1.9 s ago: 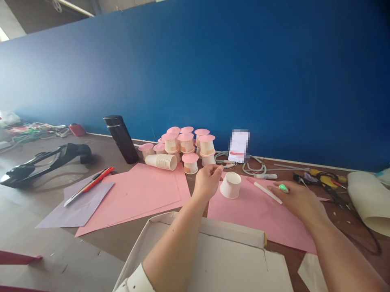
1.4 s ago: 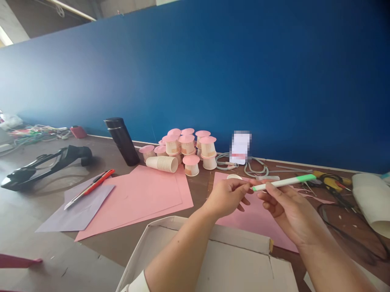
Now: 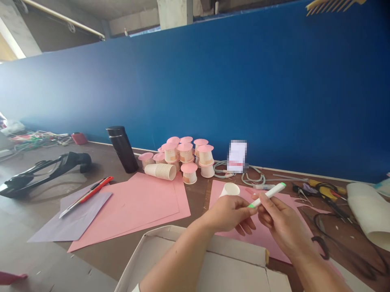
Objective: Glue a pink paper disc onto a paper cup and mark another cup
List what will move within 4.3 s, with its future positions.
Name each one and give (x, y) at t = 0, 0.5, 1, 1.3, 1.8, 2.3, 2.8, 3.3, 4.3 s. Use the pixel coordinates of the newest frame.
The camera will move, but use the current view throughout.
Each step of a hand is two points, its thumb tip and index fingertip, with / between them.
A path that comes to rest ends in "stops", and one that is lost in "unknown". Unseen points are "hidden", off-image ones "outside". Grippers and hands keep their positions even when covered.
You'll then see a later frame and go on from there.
white marker with green end: (268, 195) (259, 198) (279, 192) (281, 193) (282, 201) (271, 209) (282, 207) (259, 208) (271, 216)
green marker cap: (250, 207) (248, 209) (245, 221) (244, 230) stops
white paper cup: (230, 191) (230, 191) (230, 191) (230, 196) (235, 196) (242, 195) (254, 186) (236, 185) (234, 184)
left hand: (260, 209)/(255, 217) (253, 211)/(248, 221) (258, 230)/(242, 227) (240, 209)/(221, 184) unknown
right hand: (260, 196)/(259, 205) (251, 195)/(255, 207) (271, 188)/(268, 193) (275, 188)/(269, 189) (265, 192)/(265, 187) (255, 203)/(257, 194) (263, 196)/(275, 193) (247, 200)/(251, 194) (250, 204)/(253, 194)

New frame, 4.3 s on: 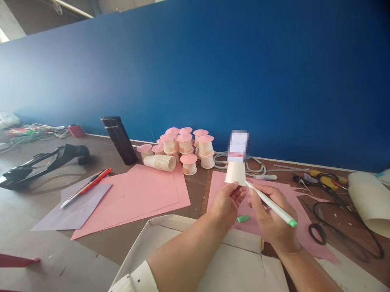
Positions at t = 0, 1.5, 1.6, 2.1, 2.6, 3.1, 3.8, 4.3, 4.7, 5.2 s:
white marker with green end: (271, 204) (272, 200) (273, 200) (277, 200) (268, 198) (267, 197) (267, 196) (268, 196) (268, 195) (277, 197)
left hand: (237, 182)/(239, 182) (244, 184)/(247, 184) (244, 184)/(247, 184) (239, 185)/(242, 185) stops

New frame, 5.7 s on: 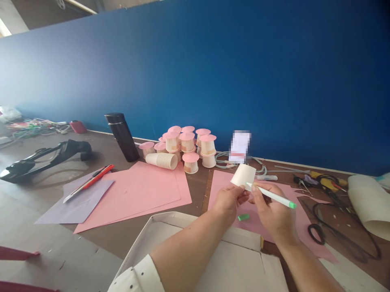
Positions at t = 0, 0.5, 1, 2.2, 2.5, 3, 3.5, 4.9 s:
white marker with green end: (272, 195) (271, 195) (268, 195) (271, 194) (272, 195) (280, 196) (273, 196) (277, 196)

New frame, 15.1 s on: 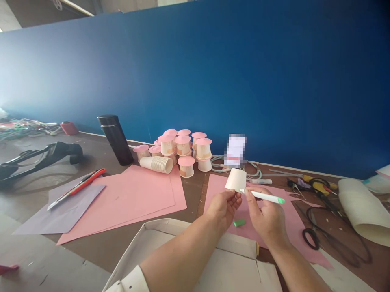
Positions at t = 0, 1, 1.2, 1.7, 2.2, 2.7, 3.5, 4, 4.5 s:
white marker with green end: (263, 195) (273, 197) (270, 197) (264, 195) (273, 199) (270, 197) (269, 196) (265, 197) (264, 196)
left hand: (234, 190)/(236, 190) (234, 191)/(237, 189) (235, 191)/(237, 190) (235, 191)/(237, 190) (235, 190)/(235, 189) (236, 191)/(237, 189) (236, 190)/(238, 190) (238, 192)/(240, 193) (244, 194)/(243, 198)

